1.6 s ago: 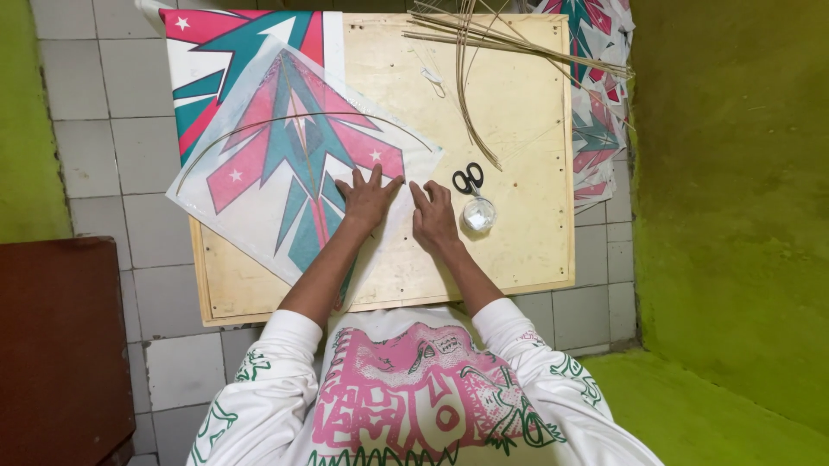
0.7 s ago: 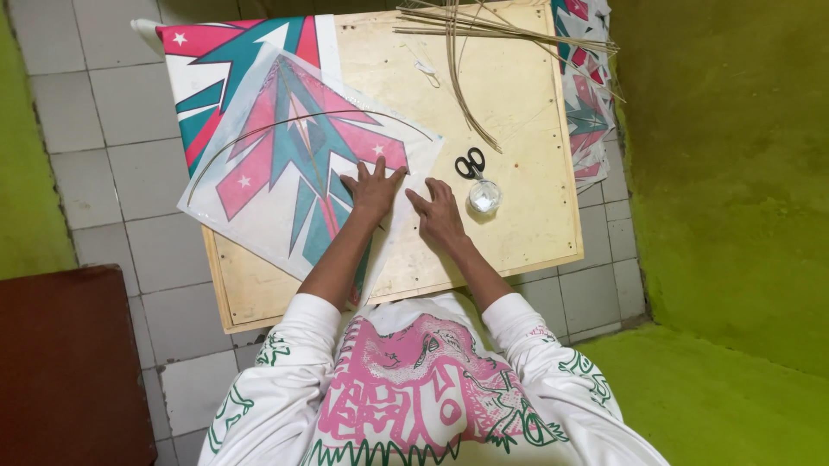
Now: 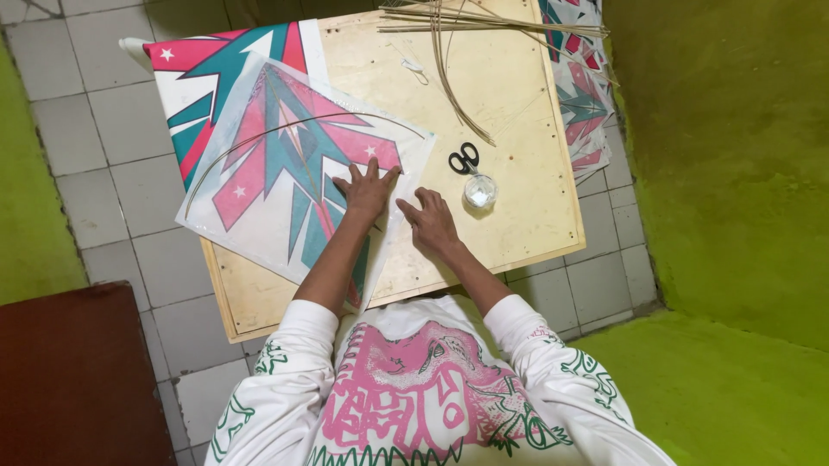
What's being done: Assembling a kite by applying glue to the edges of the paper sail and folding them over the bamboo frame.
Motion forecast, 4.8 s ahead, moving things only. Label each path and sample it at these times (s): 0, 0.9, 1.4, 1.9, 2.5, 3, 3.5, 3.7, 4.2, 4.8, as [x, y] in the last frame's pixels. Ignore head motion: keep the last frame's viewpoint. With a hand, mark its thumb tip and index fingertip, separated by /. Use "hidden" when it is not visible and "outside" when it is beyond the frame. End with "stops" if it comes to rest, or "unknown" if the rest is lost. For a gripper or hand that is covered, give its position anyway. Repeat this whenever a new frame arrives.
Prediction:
left hand: [375, 193]/[398, 171] [378, 191]/[399, 169] [385, 185]/[393, 171] [389, 147]/[399, 131] [395, 150]/[408, 133] [395, 154]/[406, 132] [393, 164]/[406, 145] [387, 176]/[405, 151] [387, 183]/[405, 150] [387, 184]/[405, 150]
right hand: [418, 215]/[399, 201] [429, 197]/[411, 178] [458, 204]/[452, 180] [494, 208]/[500, 188] [478, 204]/[483, 193] [475, 202]/[480, 194] [479, 201]/[485, 191] [460, 193]/[461, 182] [412, 201]/[412, 182] [406, 198]/[408, 180]

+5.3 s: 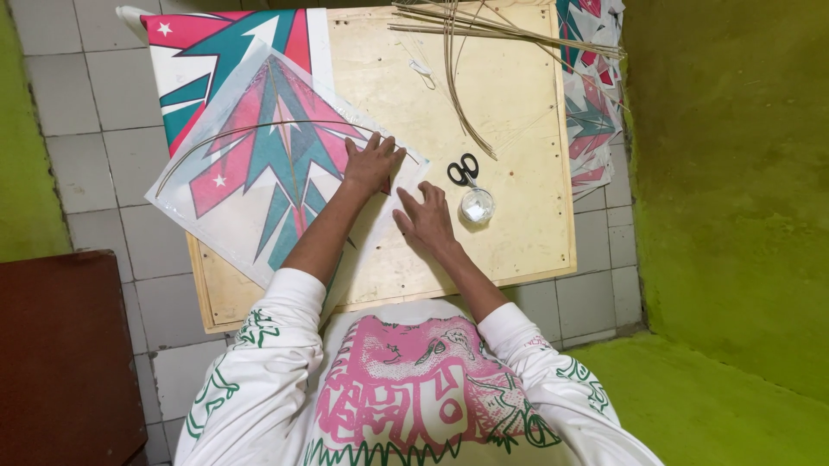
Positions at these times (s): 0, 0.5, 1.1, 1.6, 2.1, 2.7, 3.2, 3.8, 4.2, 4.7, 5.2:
right hand: [398, 209]/[401, 191] [399, 212]/[402, 193] [397, 211]/[400, 193] [395, 217]/[398, 197] [404, 199]/[410, 178] [405, 198]/[411, 176] [473, 220]/[482, 207] [467, 217]/[475, 216] [428, 214]/[433, 192] [408, 197]/[413, 177] [406, 193]/[415, 173]

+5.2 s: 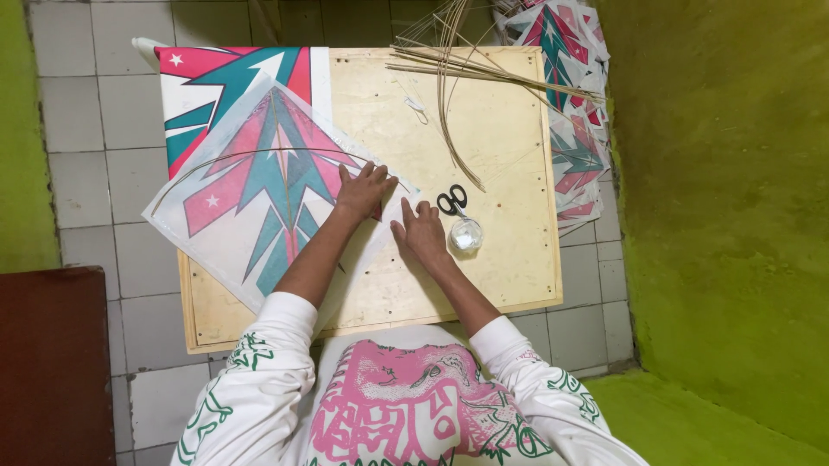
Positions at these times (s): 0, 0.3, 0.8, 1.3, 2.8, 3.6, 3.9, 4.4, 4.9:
right hand: [396, 220]/[405, 202] [389, 238]/[393, 219] [396, 217]/[405, 199] [396, 221]/[403, 203] [454, 241]/[464, 240] [455, 243]/[468, 241] [411, 230]/[419, 211] [395, 214]/[409, 197] [395, 211]/[409, 195]

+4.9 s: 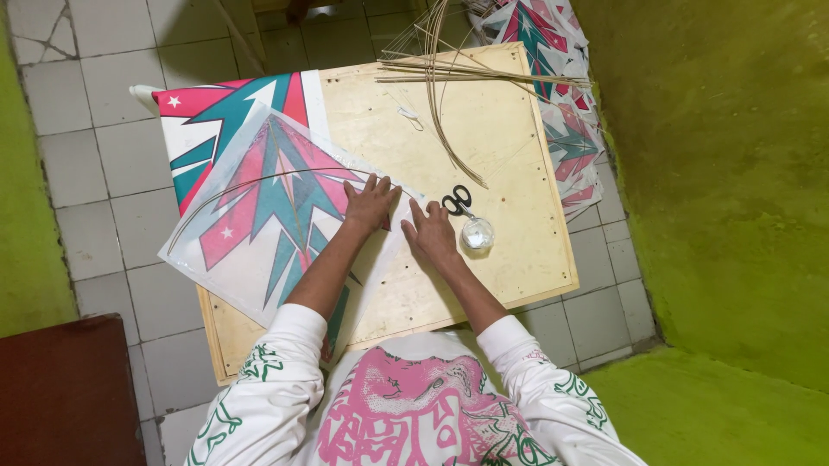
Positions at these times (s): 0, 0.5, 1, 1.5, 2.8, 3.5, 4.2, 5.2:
pink and teal paper kite with bamboo frame: [290, 228] [292, 227] [290, 226] [291, 224] [289, 229] [288, 232] [286, 226] [306, 202]
left hand: [383, 225]/[400, 191] [382, 224]/[399, 190] [382, 223]/[398, 189] [383, 224]/[399, 190] [381, 224]/[398, 190] [379, 231]/[381, 213] [311, 335]/[299, 326] [300, 326]/[284, 318]
right hand: [405, 219]/[416, 202] [406, 220]/[416, 202] [406, 219]/[415, 202] [401, 229]/[407, 214] [404, 224]/[410, 210] [404, 197]/[405, 180] [386, 188]/[388, 178] [423, 176]/[424, 167]

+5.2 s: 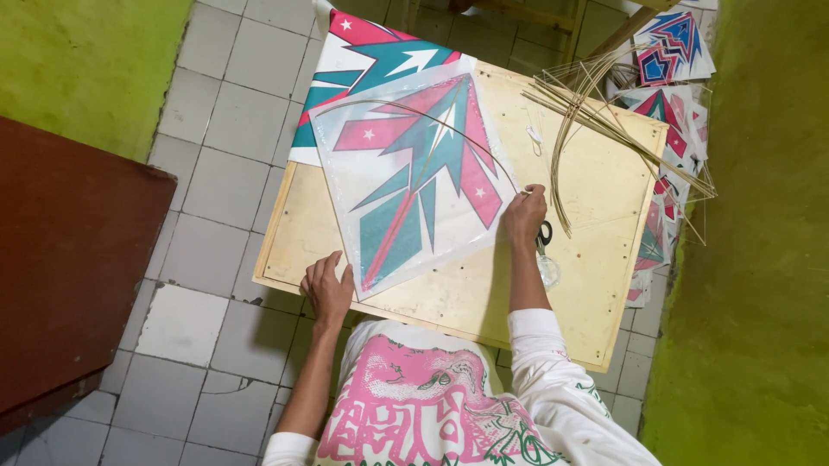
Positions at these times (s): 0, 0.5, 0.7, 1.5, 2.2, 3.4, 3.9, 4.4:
pink and teal paper kite with bamboo frame: [412, 166] [431, 160] [432, 160] [434, 163] [438, 165] [414, 166] stops
left hand: [350, 269]/[340, 255] [355, 268]/[348, 254] [363, 266]/[356, 252] [363, 270]/[343, 254] [371, 280]/[367, 254] [326, 256]/[325, 256] [332, 256]/[329, 255] [325, 254]/[326, 250]
right hand: [522, 197]/[527, 190] [535, 201]/[538, 195] [513, 200]/[519, 189] [393, 244]/[386, 228] [467, 290]/[469, 289] [408, 267]/[422, 269] [381, 260]/[371, 232] [393, 256]/[385, 229]

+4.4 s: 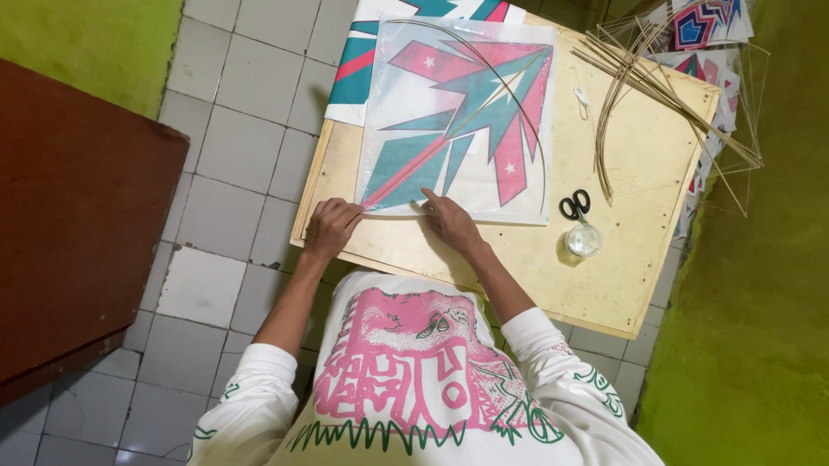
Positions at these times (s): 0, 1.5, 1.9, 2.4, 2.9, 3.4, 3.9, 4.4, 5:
pink and teal paper kite with bamboo frame: [457, 122] [448, 110] [449, 115] [448, 112] [454, 109] stops
left hand: [363, 215]/[363, 211] [335, 192]/[336, 174] [335, 187]/[337, 182] [331, 179]/[329, 165] [327, 161]/[321, 149] [475, 264]/[484, 233] [475, 258]/[484, 223] [474, 258]/[478, 220] [463, 251]/[461, 213]
right hand: [428, 219]/[423, 191] [491, 229]/[494, 201] [509, 231]/[515, 211] [514, 224]/[526, 203] [515, 222]/[526, 206] [515, 219]/[527, 207] [480, 238]/[490, 219] [476, 237]/[497, 214] [481, 238]/[507, 215]

